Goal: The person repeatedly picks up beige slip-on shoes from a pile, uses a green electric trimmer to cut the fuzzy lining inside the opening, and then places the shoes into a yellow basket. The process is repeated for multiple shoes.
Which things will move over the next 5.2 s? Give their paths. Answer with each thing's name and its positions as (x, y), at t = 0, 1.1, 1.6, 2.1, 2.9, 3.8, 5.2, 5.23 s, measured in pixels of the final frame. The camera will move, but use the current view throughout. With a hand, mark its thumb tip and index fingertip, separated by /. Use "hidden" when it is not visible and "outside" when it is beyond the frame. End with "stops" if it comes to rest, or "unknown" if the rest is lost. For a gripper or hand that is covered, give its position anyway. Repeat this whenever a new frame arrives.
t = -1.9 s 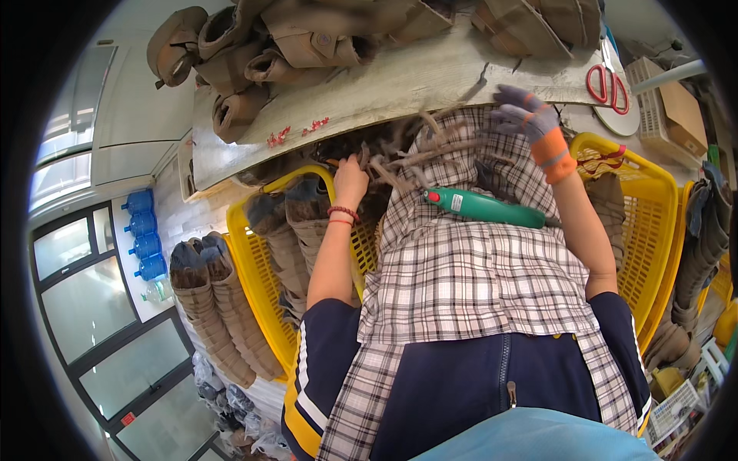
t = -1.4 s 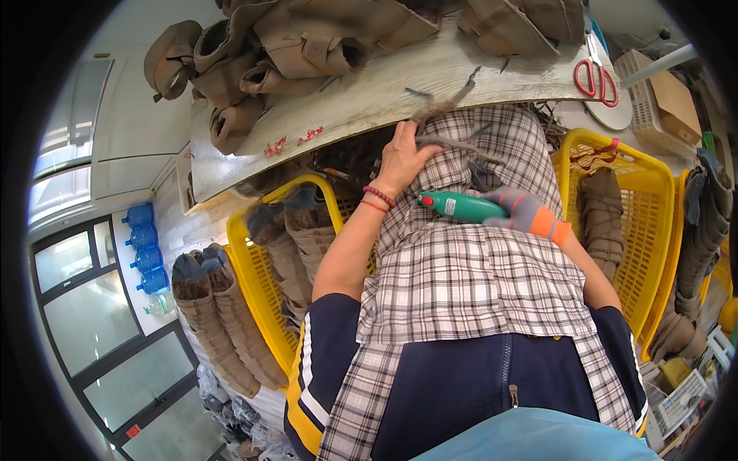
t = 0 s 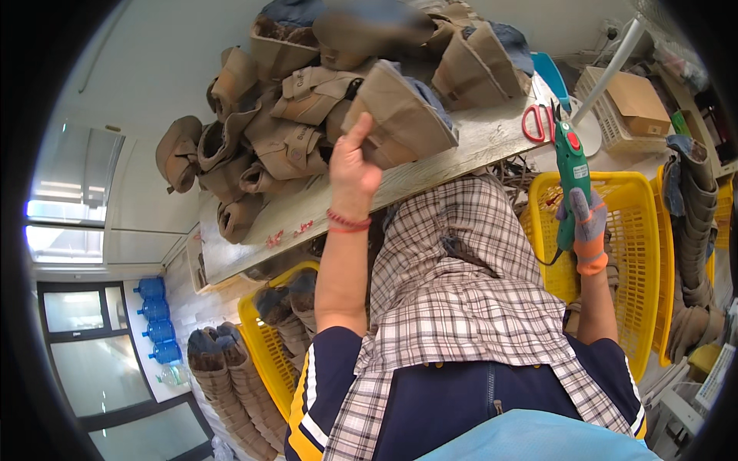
green electric trimmer: (573, 175) (463, 196) (453, 209) (437, 200) (447, 167) (432, 273) (466, 275) (466, 275)
red-handled scissors: (539, 115) (539, 115) (539, 115) (539, 115) (539, 115) (539, 115) (572, 178) (557, 187)
beige fur-lined shoe upper: (398, 118) (350, 186) (334, 185) (337, 174) (354, 155) (349, 229) (421, 239) (420, 240)
left hand: (362, 115)/(372, 103) (296, 205)/(300, 197) (295, 214)/(302, 185) (341, 223)/(325, 192) (378, 228)/(389, 204) (294, 256)/(304, 258) (358, 245)/(373, 235) (358, 245)/(372, 235)
right hand: (576, 189)/(562, 186) (474, 222)/(485, 177) (465, 241)/(468, 197) (449, 238)/(456, 199) (456, 197)/(463, 183) (447, 289)/(449, 262) (555, 173)/(566, 162) (546, 183)/(556, 169)

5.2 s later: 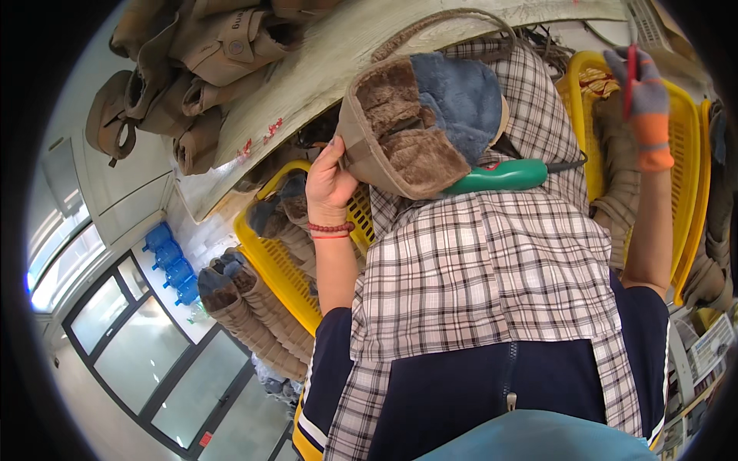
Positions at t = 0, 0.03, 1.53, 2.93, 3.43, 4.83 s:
red-handled scissors: (631, 69) (615, 75) (490, 80) outside stops
beige fur-lined shoe upper: (417, 122) (417, 123) (419, 124) hidden (108, 69) (110, 69)
beige fur-lined shoe upper: outside outside outside outside outside (261, 23)
left hand: (333, 140)/(352, 123) (332, 139)/(351, 122) (333, 146)/(346, 133) (82, 189)/(79, 209) (115, 89)/(120, 88) (186, 111)/(197, 75)
right hand: (606, 54)/(616, 45) (596, 65)/(607, 50) (502, 94)/(506, 63) outside unknown

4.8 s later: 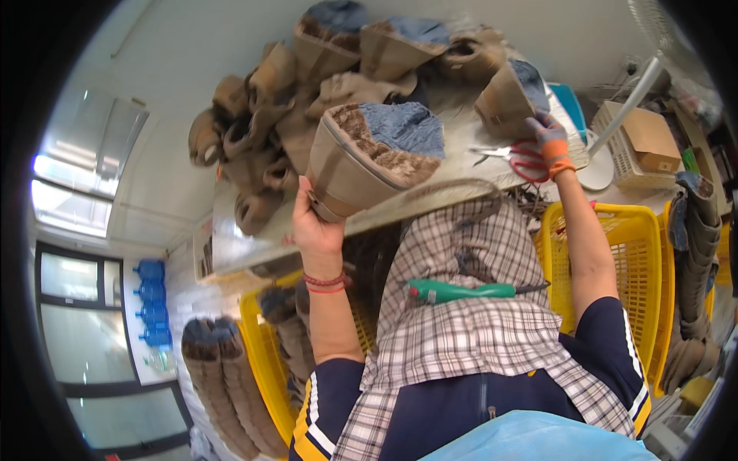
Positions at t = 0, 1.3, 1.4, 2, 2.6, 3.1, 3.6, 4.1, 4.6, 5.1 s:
green electric trimmer: (460, 292) (482, 228) (484, 228) (472, 239) (443, 241) (432, 226) (438, 208) (472, 214) (436, 296) (453, 293)
beige fur-lined shoe upper: (369, 156) (368, 225) (372, 223) (384, 217) (352, 201) (347, 187) (360, 181) (346, 216) (398, 234) (413, 244)
beige fur-lined shoe upper: (513, 99) (500, 109) stops
left hand: (299, 182)/(316, 164) (308, 247)/(321, 234) (311, 245)/(325, 232) (322, 242)/(337, 225) (340, 270)/(329, 241) (385, 259)/(377, 243) (392, 267)/(392, 240) (294, 275)/(296, 252) (319, 250)/(335, 255) (331, 235)/(349, 235)
right hand: (527, 119)/(532, 111) (496, 253)/(509, 214) (496, 253)/(508, 213) (487, 264)/(496, 223) (457, 271)/(466, 229) (448, 254)/(461, 217) (453, 235)/(465, 212) (478, 238)/(493, 218) (456, 303)/(456, 280) (490, 253)/(493, 246)

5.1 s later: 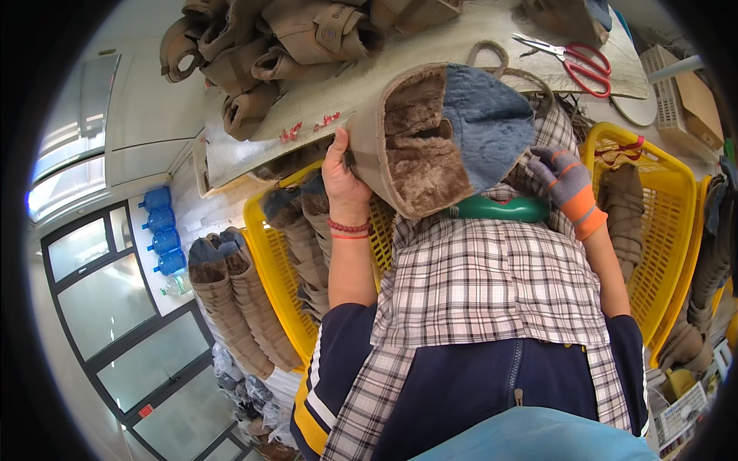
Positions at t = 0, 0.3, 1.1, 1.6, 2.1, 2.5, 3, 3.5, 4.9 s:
green electric trimmer: (496, 209) (496, 209) (496, 209) (496, 209) (479, 192) (547, 141) (549, 132) (543, 128) (488, 92)
beige fur-lined shoe upper: (438, 138) (350, 50) outside stops
beige fur-lined shoe upper: (567, 18) (567, 18) outside (423, 57) (378, 98) (390, 101) (400, 102) (407, 94) (345, 53)
left hand: (334, 127)/(359, 125) (231, 110)/(259, 81) outside (331, 72)/(353, 54) (306, 128)/(320, 111) (312, 123)/(326, 111) (324, 117)/(340, 105) (333, 111)/(353, 95) (390, 135)/(378, 110)
right hand: (534, 165)/(537, 156) (544, 158)/(548, 146) (565, 13)/(572, 7) (515, 182)/(519, 157) (485, 209)/(504, 189) (547, 175)/(574, 136) (557, 164)/(581, 122) (546, 165)/(570, 119) (502, 139)/(516, 99)

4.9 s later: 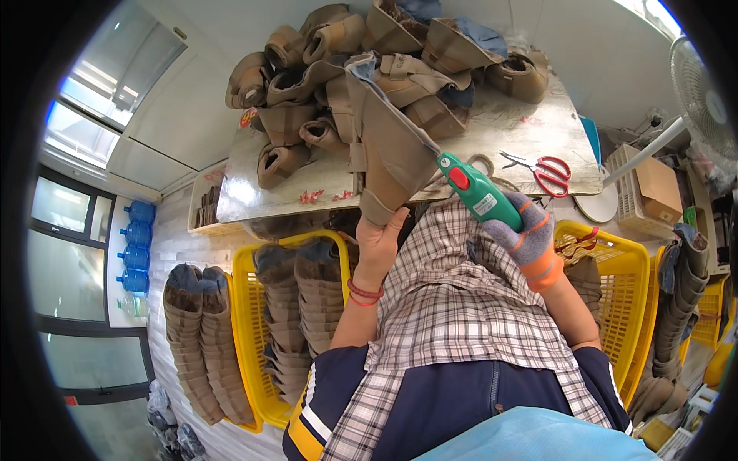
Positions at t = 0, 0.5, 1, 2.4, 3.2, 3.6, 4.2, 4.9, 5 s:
green electric trimmer: (479, 192) (501, 167) (481, 247) (472, 274) stops
beige fur-lined shoe upper: (387, 144) (421, 144) (367, 188) (443, 258) (417, 139) outside (341, 1) stops
left hand: (404, 215)/(399, 194) (416, 222)/(433, 200) (300, 213)/(316, 204) (382, 234)/(395, 233) (329, 156)/(343, 141) (329, 15)/(318, 12) (336, 38)/(334, 35) (414, 142)/(412, 134) (417, 142)/(415, 135)
right hand: (484, 225)/(498, 198) (507, 197)/(508, 189) (483, 267)/(496, 250) (457, 201)/(454, 197) (538, 228)/(543, 218) (572, 322)/(573, 321) (531, 380)/(533, 372) (546, 393)/(540, 389) (545, 387)/(540, 390)

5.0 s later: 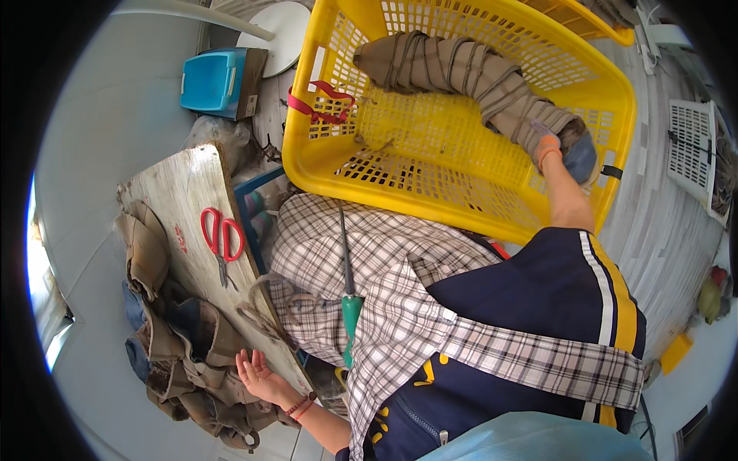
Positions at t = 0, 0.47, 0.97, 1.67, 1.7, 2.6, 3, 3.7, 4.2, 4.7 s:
green electric trimmer: (351, 323) (351, 323) (351, 323) (351, 323) (351, 323) (351, 323) (365, 298) (291, 334) (300, 335) (302, 351)
beige fur-lined shoe upper: hidden (525, 147) (448, 154) (267, 380) (268, 382) (293, 371) (298, 365) (299, 346) (298, 338) (281, 359)
nested stack of beige shoe uppers: (560, 141) (545, 170) (495, 138) (242, 332) (241, 338) (192, 260) stops
left hand: (246, 365)/(240, 357) (243, 361)/(238, 352) (253, 318)/(251, 301) (280, 389)/(262, 365) (283, 390)/(264, 367) (323, 408)/(321, 397) (316, 392)/(306, 390) (311, 376)/(305, 377) (306, 369)/(300, 372) (302, 391)/(289, 382)
right hand: (541, 130)/(544, 134) (533, 154)/(542, 160) (480, 176)/(476, 156) (262, 369)/(251, 357) (268, 376)/(252, 364) (220, 251)/(196, 255) (376, 286)/(357, 280) (320, 303)/(280, 303) (328, 305)/(288, 306) (332, 330)/(294, 325)

